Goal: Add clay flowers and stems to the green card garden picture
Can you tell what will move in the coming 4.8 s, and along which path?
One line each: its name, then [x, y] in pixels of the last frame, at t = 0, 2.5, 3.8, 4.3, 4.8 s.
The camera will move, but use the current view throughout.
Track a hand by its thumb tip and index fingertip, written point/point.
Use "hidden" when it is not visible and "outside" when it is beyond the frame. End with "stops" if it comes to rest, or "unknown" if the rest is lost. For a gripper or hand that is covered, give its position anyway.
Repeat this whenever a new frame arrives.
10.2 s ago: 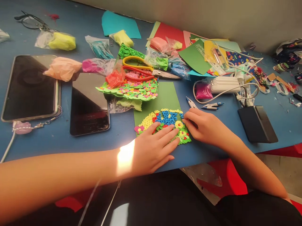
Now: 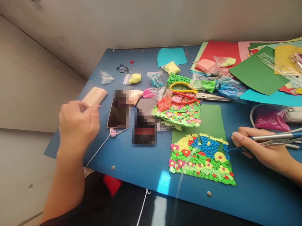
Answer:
silver and blue drawing compass: [269, 139] [260, 138] [243, 138] stops
right hand: [232, 133]/[246, 152] [249, 123]/[243, 141] [234, 151]/[223, 149] [235, 146]/[228, 144] [253, 143]/[246, 148]

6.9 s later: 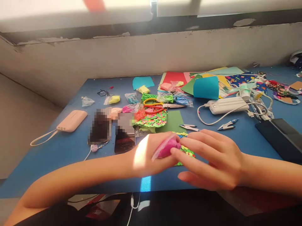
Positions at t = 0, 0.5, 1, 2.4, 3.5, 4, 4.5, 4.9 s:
magenta clay packet: [168, 146] [153, 128] [158, 121] [154, 124] hidden [191, 114] stops
left hand: [182, 154]/[176, 153] [156, 126]/[153, 116] [156, 133]/[157, 133] [158, 123]/[154, 135] [131, 107]/[128, 110] [136, 110]/[131, 107] [134, 112]/[132, 109] [133, 112]/[130, 112]
right hand: [181, 175]/[176, 156] [155, 129]/[157, 137] [160, 129]/[168, 136] [157, 129]/[158, 134] [196, 107]/[208, 110] [187, 103]/[195, 106] [178, 100]/[182, 103] [167, 110]/[166, 112]

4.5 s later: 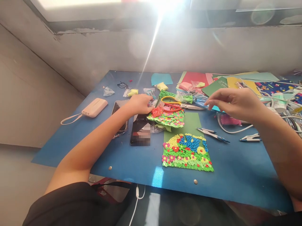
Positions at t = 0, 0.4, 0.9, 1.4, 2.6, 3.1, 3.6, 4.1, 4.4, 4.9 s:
clear zip bag of pink clay: hidden hidden hidden [144, 84] [182, 128] [185, 135] [183, 142] [187, 139] stops
left hand: [152, 108]/[150, 104] [151, 108]/[148, 107] [146, 100]/[144, 103] [141, 81]/[141, 87] [183, 133]/[185, 142] [184, 137]/[185, 145] [181, 138]/[171, 146] [183, 136]/[179, 147] [184, 141]/[178, 153] [184, 143]/[179, 154]
right hand: [206, 102]/[209, 106] [199, 110]/[196, 113] [203, 113]/[209, 121] [202, 120]/[209, 126] [189, 135]/[191, 141] [189, 143]/[189, 142] [182, 143]/[183, 145] [189, 144]/[190, 143] [189, 149]/[191, 146] [189, 149]/[190, 146]

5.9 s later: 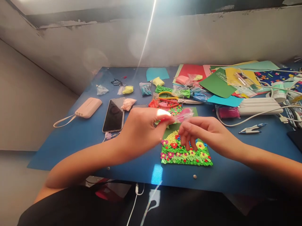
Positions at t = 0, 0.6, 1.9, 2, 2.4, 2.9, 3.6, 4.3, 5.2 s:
clear zip bag of pink clay: [183, 116] [182, 114] [184, 111] [185, 112] [186, 112] [189, 120] [193, 122] [187, 131] [189, 121]
left hand: [169, 118]/[173, 123] [188, 126]/[179, 109] [177, 122]/[184, 117] [174, 120]/[180, 117] [190, 119]/[180, 130] [187, 130]/[178, 132] [179, 124]/[185, 122] [173, 129]/[172, 137] [185, 125]/[171, 142]
right hand: [180, 124]/[182, 139] [193, 120]/[190, 135] [194, 116]/[188, 111] [193, 122]/[187, 116] [193, 121]/[186, 110] [197, 124]/[191, 126] [202, 123]/[196, 131] [190, 134]/[184, 129] [265, 114]/[233, 121]

